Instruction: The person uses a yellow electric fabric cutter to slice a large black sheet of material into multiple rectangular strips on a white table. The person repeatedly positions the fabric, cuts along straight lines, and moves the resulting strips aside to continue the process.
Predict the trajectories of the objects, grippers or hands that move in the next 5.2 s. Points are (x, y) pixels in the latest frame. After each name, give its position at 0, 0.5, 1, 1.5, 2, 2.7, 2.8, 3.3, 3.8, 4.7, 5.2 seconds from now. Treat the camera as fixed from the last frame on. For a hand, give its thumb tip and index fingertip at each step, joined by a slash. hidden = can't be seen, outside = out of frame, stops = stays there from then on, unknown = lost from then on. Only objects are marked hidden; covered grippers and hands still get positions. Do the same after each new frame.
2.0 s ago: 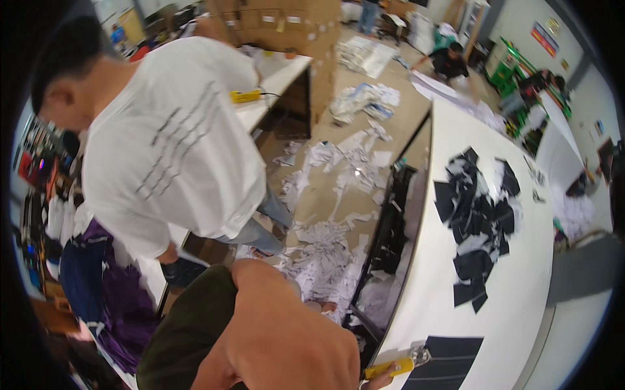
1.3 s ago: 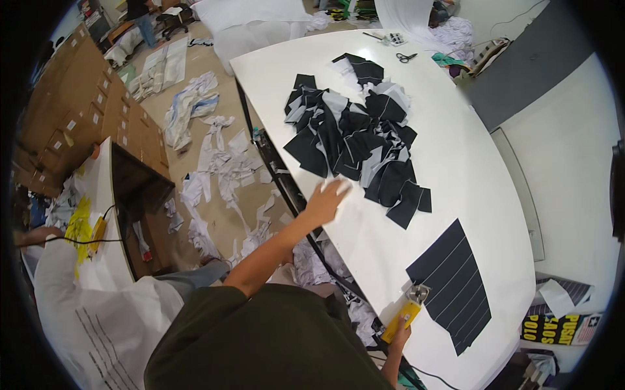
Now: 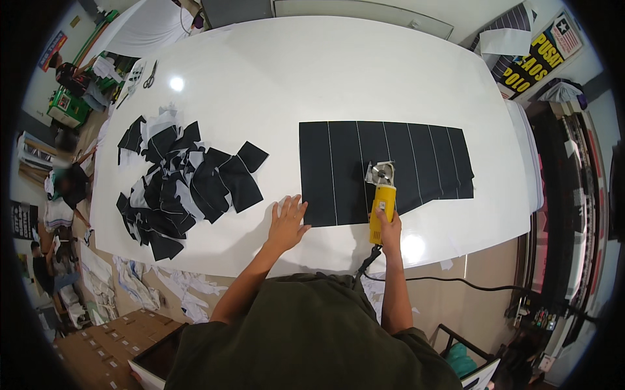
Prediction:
yellow electric fabric cutter: (383, 201) (365, 266) (356, 260) (356, 245) (353, 211) (346, 168) (345, 164) (342, 141) (386, 170) (360, 263) (358, 252)
left hand: (308, 226)/(305, 204) (316, 231)/(315, 193) (317, 232)/(315, 193) (318, 232)/(316, 194) (319, 231)/(317, 194) (320, 232)/(317, 194) (320, 232)/(317, 194) (321, 233)/(317, 194) (272, 194)/(260, 177) unknown
right hand: (379, 209)/(381, 210) (362, 285)/(377, 280) (347, 278)/(365, 271) (347, 264)/(364, 260) (345, 230)/(361, 227) (340, 186)/(358, 183) (338, 181)/(356, 178) (335, 156)/(355, 152) (375, 179)/(391, 180) (353, 283)/(370, 277) (349, 271)/(366, 266)

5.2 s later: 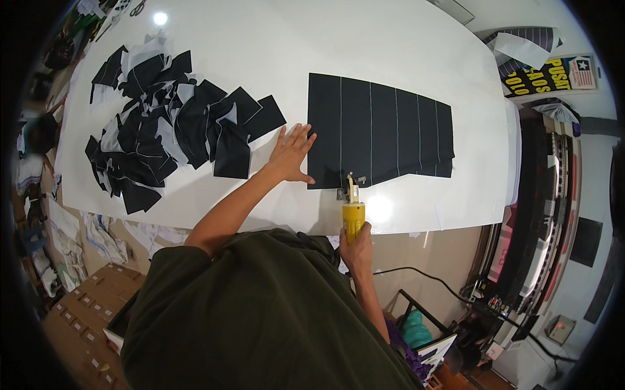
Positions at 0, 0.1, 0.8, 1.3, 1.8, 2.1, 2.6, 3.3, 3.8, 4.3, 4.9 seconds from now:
yellow electric fabric cutter: (353, 212) (354, 208) (357, 161) (356, 127) (355, 101) (363, 85) (439, 193) (433, 170) (366, 199) (358, 184) (359, 154)
large black fabric sheet with white lines: (380, 131) (380, 131) (380, 131) (380, 131) (380, 131) (380, 131) (380, 131) (389, 102) (373, 103) stops
black fabric strip: hidden hidden hidden hidden hidden (321, 128) (247, 102) stops
right hand: (343, 231)/(360, 227) (343, 228)/(360, 224) (348, 181)/(365, 180) (349, 146)/(367, 144) (347, 115)/(366, 114) (357, 100)/(375, 103) (437, 193)/(432, 197) (427, 176)/(425, 179) (364, 220)/(379, 211) (351, 205)/(367, 199) (352, 175)/(368, 170)

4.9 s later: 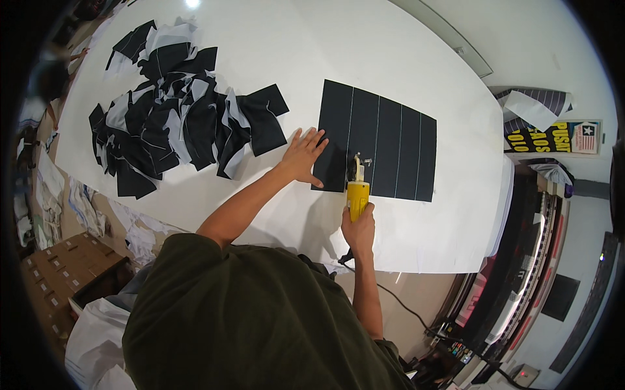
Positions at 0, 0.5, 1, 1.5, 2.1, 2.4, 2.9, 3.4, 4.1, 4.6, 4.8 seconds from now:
yellow electric fabric cutter: (357, 191) (362, 154) (365, 121) (376, 109) (390, 241) (388, 243) (386, 248) (376, 248) (362, 234) (365, 219) (366, 203)
large black fabric sheet with white lines: (377, 144) (377, 144) (377, 144) (377, 144) (402, 154) (403, 157) (405, 159) (396, 165) (384, 158) stops
black fabric strip: hidden hidden hidden (301, 117) (246, 114) stops
left hand: (319, 186)/(325, 140) (320, 188)/(325, 141) (321, 189)/(326, 142) (286, 170)/(286, 125) (345, 197)/(353, 174) (345, 217)/(351, 199) (351, 210)/(357, 193) (336, 171)/(340, 132) (319, 207)/(321, 160) stops
right hand: (347, 209)/(363, 208) (353, 171)/(370, 171) (356, 135)/(374, 136) (370, 121)/(385, 125) (380, 254)/(392, 254) (378, 258)/(388, 257) (377, 261)/(386, 261) (368, 264)/(381, 260) (355, 252)/(369, 248) (356, 236)/(372, 231) (358, 222)/(373, 217)

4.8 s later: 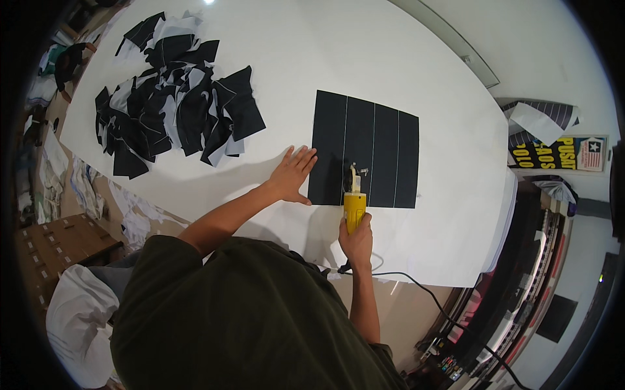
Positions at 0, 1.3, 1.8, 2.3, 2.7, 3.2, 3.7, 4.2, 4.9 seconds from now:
yellow electric fabric cutter: (354, 203) (362, 127) (374, 115) (383, 234) (349, 251) (357, 234) (366, 202) (372, 165) (377, 126)
large black fabric sheet with white lines: (365, 153) (365, 153) (365, 153) (387, 155) (368, 161) stops
black fabric strip: hidden hidden (300, 123) (249, 116) stops
right hand: (344, 221)/(361, 218) (352, 141)/(370, 141) (365, 127)/(382, 131) (372, 248)/(387, 246) (339, 267)/(355, 265) (346, 250)/(361, 249) (354, 220)/(369, 220) (362, 180)/(378, 182) (368, 138)/(385, 139)

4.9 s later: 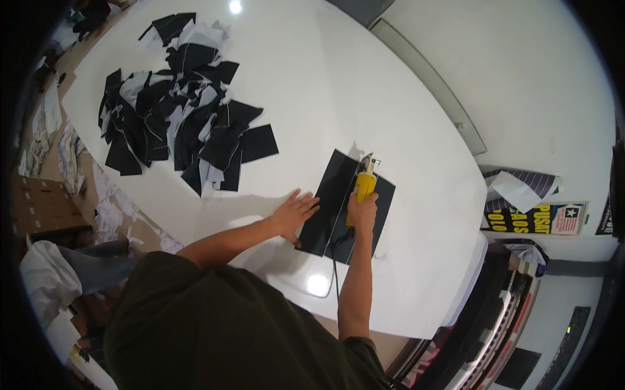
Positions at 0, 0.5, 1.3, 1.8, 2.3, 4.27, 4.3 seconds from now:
yellow electric fabric cutter: (364, 184) (382, 222) (314, 299) (323, 288) (336, 268) (402, 214) (402, 219)
black fabric strip: (249, 149) (233, 136) (243, 164) stops
left hand: (296, 246)/(316, 207) (259, 161)/(255, 144) (296, 251)/(318, 215) (295, 251)/(319, 214) (295, 251)/(319, 215) (326, 256)/(342, 238) (327, 253)/(339, 238)
right hand: (354, 194)/(369, 197) (373, 226)/(382, 231) (302, 313)/(320, 312) (309, 299)/(323, 302) (321, 280)/(333, 283) (393, 214)/(401, 222) (394, 219)/(402, 227)

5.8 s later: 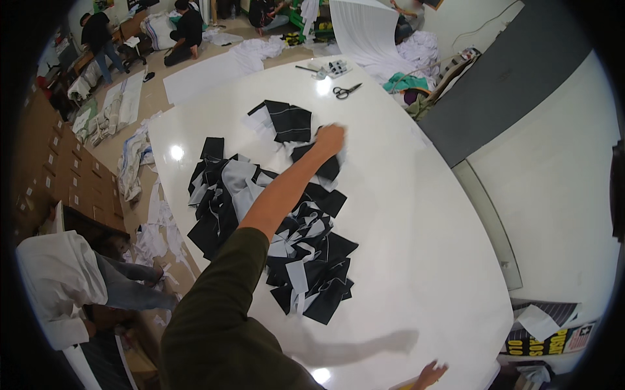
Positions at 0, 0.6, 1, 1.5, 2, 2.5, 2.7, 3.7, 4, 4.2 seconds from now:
yellow electric fabric cutter: hidden (408, 387) (408, 387) (408, 387) (408, 387) (408, 387) (408, 387) (408, 389) outside outside
black lined fabric panel with white backing: (285, 121) (566, 232) (509, 250) (479, 326) (466, 341) (456, 311) (455, 319) (384, 319) (379, 327) (379, 327)
long black lined fabric piece: (318, 159) (493, 245) (346, 94) (263, 43) (294, 130) stops
right hand: (431, 367)/(438, 368) (574, 230)/(592, 201) (529, 260)/(528, 250) (512, 324)/(500, 315) (504, 334)/(490, 338) (485, 333)/(476, 333) (478, 343)/(471, 339) (402, 387)/(396, 387) outside outside

